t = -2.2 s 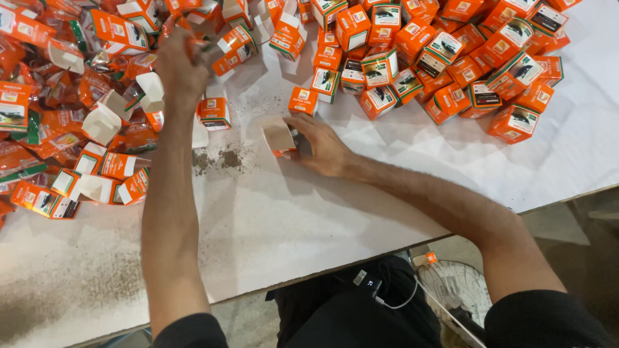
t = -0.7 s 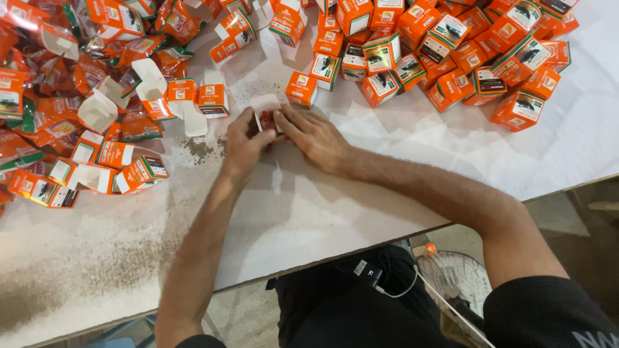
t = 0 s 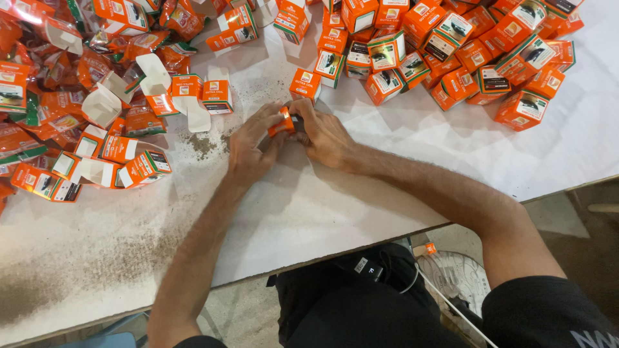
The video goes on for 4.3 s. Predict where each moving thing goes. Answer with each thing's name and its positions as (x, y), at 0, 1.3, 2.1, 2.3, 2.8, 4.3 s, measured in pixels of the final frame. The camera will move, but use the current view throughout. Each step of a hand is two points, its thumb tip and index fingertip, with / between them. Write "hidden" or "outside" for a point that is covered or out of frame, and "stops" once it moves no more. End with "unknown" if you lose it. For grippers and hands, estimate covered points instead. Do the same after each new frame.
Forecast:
small orange carton: (217, 97) (287, 114) (287, 120) (297, 122) (280, 119) (283, 126)
orange plastic packet: hidden hidden (269, 109) (286, 116) (281, 119) hidden
left hand: (283, 135)/(280, 117) (194, 60)/(175, 39) (259, 126)/(257, 113) (282, 130)/(286, 110) (284, 113)/(277, 97) (283, 133)/(279, 128)
right hand: (294, 139)/(293, 111) (284, 134)/(290, 91) (289, 138)/(288, 100) (295, 139)/(291, 105) (296, 139)/(291, 96) (294, 141)/(288, 110)

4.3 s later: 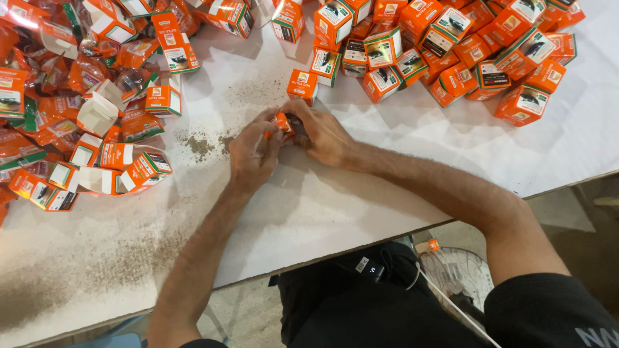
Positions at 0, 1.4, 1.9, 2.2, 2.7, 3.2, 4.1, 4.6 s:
small orange carton: (163, 99) (272, 120) (279, 124) (289, 122) (272, 124) (273, 129) (277, 129) (331, 9)
orange plastic packet: hidden hidden (228, 120) (279, 125) (268, 127) (271, 129) hidden hidden
left hand: (281, 133)/(277, 128) (162, 111)/(137, 99) (238, 132)/(224, 123) (274, 134)/(274, 115) (273, 118)/(262, 108) (261, 130)/(268, 120) (281, 140)/(276, 135) (189, 97)/(146, 70)
right hand: (292, 141)/(285, 110) (278, 142)/(276, 103) (286, 142)/(281, 108) (293, 137)/(280, 109) (289, 143)/(280, 109) (297, 142)/(275, 118) (292, 143)/(284, 121) (293, 104)/(298, 67)

